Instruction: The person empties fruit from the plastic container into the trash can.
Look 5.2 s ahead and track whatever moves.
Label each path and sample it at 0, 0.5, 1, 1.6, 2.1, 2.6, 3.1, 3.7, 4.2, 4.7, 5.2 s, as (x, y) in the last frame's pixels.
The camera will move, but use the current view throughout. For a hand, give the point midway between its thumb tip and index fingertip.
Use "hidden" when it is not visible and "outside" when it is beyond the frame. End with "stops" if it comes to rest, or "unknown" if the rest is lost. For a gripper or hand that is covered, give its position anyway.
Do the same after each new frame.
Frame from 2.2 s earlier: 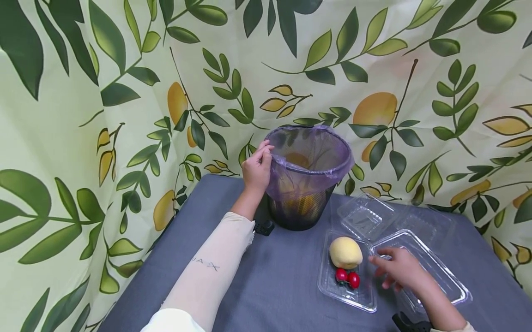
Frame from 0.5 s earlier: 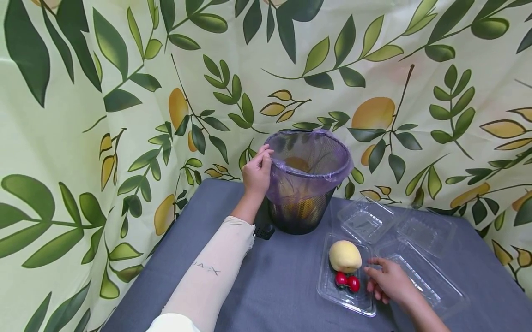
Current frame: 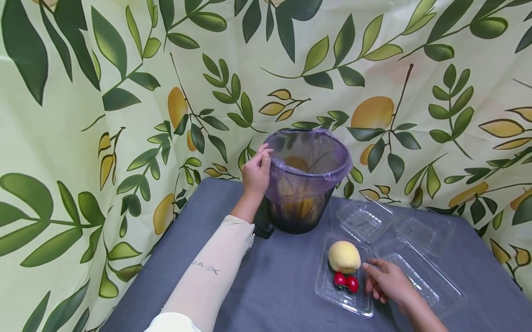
clear plastic container: (345, 276) (342, 276) (343, 277) (349, 275) (355, 271) (370, 257) (380, 245) (386, 233) (395, 214) (398, 194) (396, 177)
yellow peach: (344, 256) (343, 258) (342, 257) (349, 256) (350, 251) (373, 237) (379, 228) (380, 222) (386, 208) (389, 188) (388, 171)
small red tomato: (339, 279) (338, 280) (337, 280) (344, 281) (350, 276) (364, 259) (377, 252) (363, 240) (369, 228) (370, 207) (367, 191)
small red tomato: (352, 284) (350, 285) (350, 284) (357, 285) (364, 279) (379, 267) (393, 257) (377, 249) (386, 234) (387, 214) (382, 196)
right hand: (368, 267) (366, 268) (368, 267) (373, 263) (381, 256) (398, 245) (414, 233) (417, 216) (430, 199) (434, 181) (433, 164)

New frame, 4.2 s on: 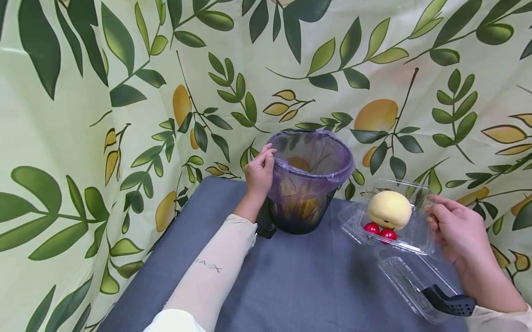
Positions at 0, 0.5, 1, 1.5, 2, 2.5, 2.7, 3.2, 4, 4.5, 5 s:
clear plastic container: (398, 217) (401, 196) (399, 179) (392, 168) (378, 155) (361, 146) (354, 145) (340, 146) (332, 148) stops
yellow peach: (389, 210) (392, 191) (391, 174) (385, 162) (373, 148) (356, 141) (349, 137) (337, 137) (327, 146) (325, 150) (297, 167)
small red tomato: (372, 230) (373, 209) (371, 193) (364, 180) (353, 164) (337, 155) (332, 152) (323, 151) (317, 161) stops
small red tomato: (388, 236) (390, 216) (386, 198) (379, 186) (364, 168) (346, 159) (340, 156) (328, 155) (323, 164) (323, 168) (326, 169)
right hand: (433, 202) (438, 184) (436, 167) (432, 153) (423, 138) (406, 127) (395, 123) (384, 123) (368, 130) (360, 132) (356, 134)

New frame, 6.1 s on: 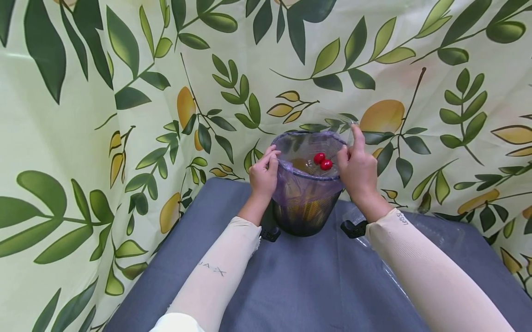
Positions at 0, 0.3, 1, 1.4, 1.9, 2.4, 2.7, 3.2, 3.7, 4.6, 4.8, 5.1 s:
clear plastic container: (328, 148) (328, 148) (325, 144) (329, 143) (348, 136) (368, 134) (378, 144) (378, 185) (372, 223) (342, 253) (338, 258) (336, 263)
right hand: (353, 134) (353, 133) (350, 134) (353, 134) (379, 122) (408, 129) (415, 148) (420, 188) (411, 222) (375, 248) (372, 252) (367, 254)

